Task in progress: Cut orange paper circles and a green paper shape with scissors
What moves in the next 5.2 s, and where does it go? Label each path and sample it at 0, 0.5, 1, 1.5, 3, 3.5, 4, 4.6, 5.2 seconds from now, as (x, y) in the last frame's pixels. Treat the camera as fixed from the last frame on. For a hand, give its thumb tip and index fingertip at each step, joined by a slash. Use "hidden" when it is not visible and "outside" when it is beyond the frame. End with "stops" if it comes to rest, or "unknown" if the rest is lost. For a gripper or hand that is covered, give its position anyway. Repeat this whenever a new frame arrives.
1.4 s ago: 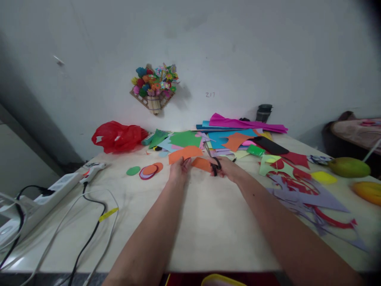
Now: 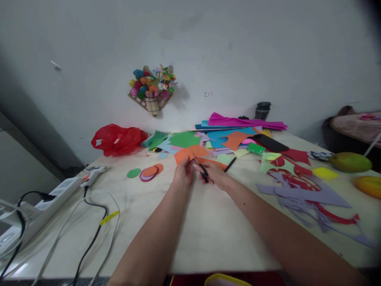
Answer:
black-handled scissors: (200, 167) (199, 167) (199, 166) (199, 167) (196, 166) (218, 157) (219, 159) (223, 161) (217, 157)
orange paper piece: (187, 154) (187, 154) (185, 155) (185, 156) (182, 159) (179, 160) (183, 159) (189, 159) (192, 163)
right hand: (193, 165)/(198, 171) (192, 166)/(197, 171) (189, 167)/(198, 172) (189, 165)/(197, 172) (189, 166)/(197, 172) (207, 151)/(211, 155) (220, 161)/(218, 156) (229, 163)/(225, 158) (222, 161)/(215, 156)

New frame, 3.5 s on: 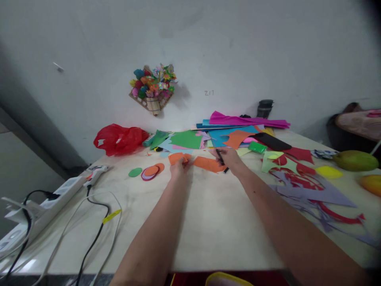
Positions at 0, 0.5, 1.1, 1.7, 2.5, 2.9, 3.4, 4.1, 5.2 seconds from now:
black-handled scissors: (219, 156) (219, 158) (223, 160) (217, 156) (216, 159) (215, 161) (209, 165) stops
orange paper piece: (178, 159) (183, 159) (188, 158) (192, 162) (192, 162) (192, 162) (192, 162) hidden hidden
orange paper piece: (208, 164) (208, 164) (208, 164) (214, 163) (195, 147) (190, 146) (192, 146) stops
right hand: (207, 150)/(211, 154) (221, 160)/(219, 155) (230, 162)/(226, 157) (223, 160)/(216, 155) unknown

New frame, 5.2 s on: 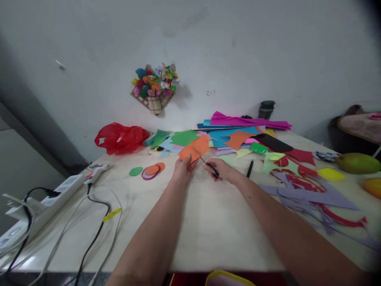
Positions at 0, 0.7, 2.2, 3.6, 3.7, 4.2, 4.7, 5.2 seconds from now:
black-handled scissors: (208, 164) (208, 165) (206, 166) (207, 168) (208, 166) (216, 155) (211, 160) (209, 162)
orange paper piece: (195, 149) (196, 150) (192, 154) (186, 159) (186, 159) (195, 162) (194, 159) (191, 158)
left hand: (192, 154)/(190, 152) (193, 154)/(191, 152) (192, 155)/(189, 154) (189, 155)/(186, 154) (189, 153)/(186, 154) (204, 159)/(202, 164) (201, 156)/(198, 156) (197, 156)/(194, 155)
right hand: (203, 168)/(207, 170) (202, 167)/(208, 170) (199, 169)/(204, 171) (201, 164)/(206, 173) (203, 162)/(207, 172) (205, 160)/(211, 156) (202, 162)/(207, 160) (201, 165)/(207, 168)

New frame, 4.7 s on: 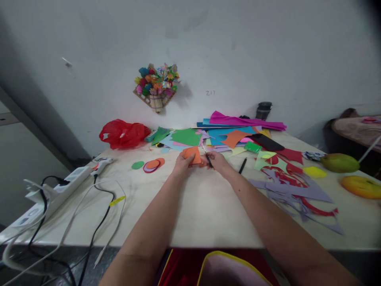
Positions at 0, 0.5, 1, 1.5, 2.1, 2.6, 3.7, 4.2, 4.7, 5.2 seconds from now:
right hand: (199, 158)/(204, 156) (198, 160)/(203, 164) stops

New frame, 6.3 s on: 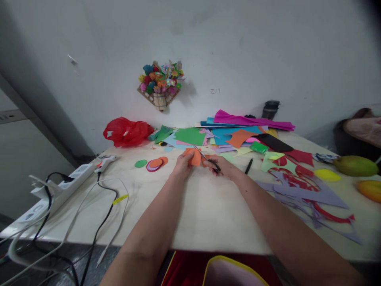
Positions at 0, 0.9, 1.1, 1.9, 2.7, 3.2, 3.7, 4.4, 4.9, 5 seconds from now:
black-handled scissors: (208, 160) (209, 161) (209, 161) (208, 161) (208, 161) (207, 161) (214, 155) (217, 153) (211, 157) (212, 157)
orange paper piece: (193, 156) (193, 157) (193, 158) (192, 158) (193, 160) (193, 160) (196, 160) (203, 160) (195, 154) (195, 154)
left hand: (196, 151)/(194, 151) (197, 152)/(196, 152) (197, 152)/(196, 152) (196, 152)/(195, 153) (198, 155)/(196, 154) (198, 155)/(196, 155) (201, 157)/(199, 158) (207, 161)/(204, 162) (202, 152)/(199, 154) (201, 152)/(199, 154)
right hand: (203, 163)/(209, 166) (202, 162)/(208, 166) (203, 163)/(209, 166) (203, 164)/(211, 167) (201, 163)/(210, 167) (202, 164)/(210, 167) (203, 161)/(209, 157) (206, 154)/(211, 151) (205, 154)/(207, 159) (207, 152)/(207, 159)

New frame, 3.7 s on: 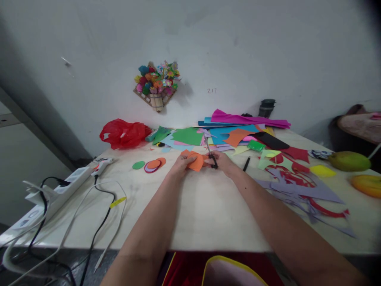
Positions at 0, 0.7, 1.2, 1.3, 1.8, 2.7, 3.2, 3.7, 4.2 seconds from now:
left hand: (199, 157)/(196, 158) (205, 161)/(202, 162) (199, 152)/(197, 154) (199, 151)/(197, 154) (196, 152)/(194, 153) (195, 152)/(193, 152) (197, 151)/(194, 150) stops
right hand: (201, 161)/(206, 156) (204, 154)/(209, 151) (203, 154)/(204, 159) (204, 152)/(205, 159) (201, 159)/(207, 166) (200, 161)/(206, 166) stops

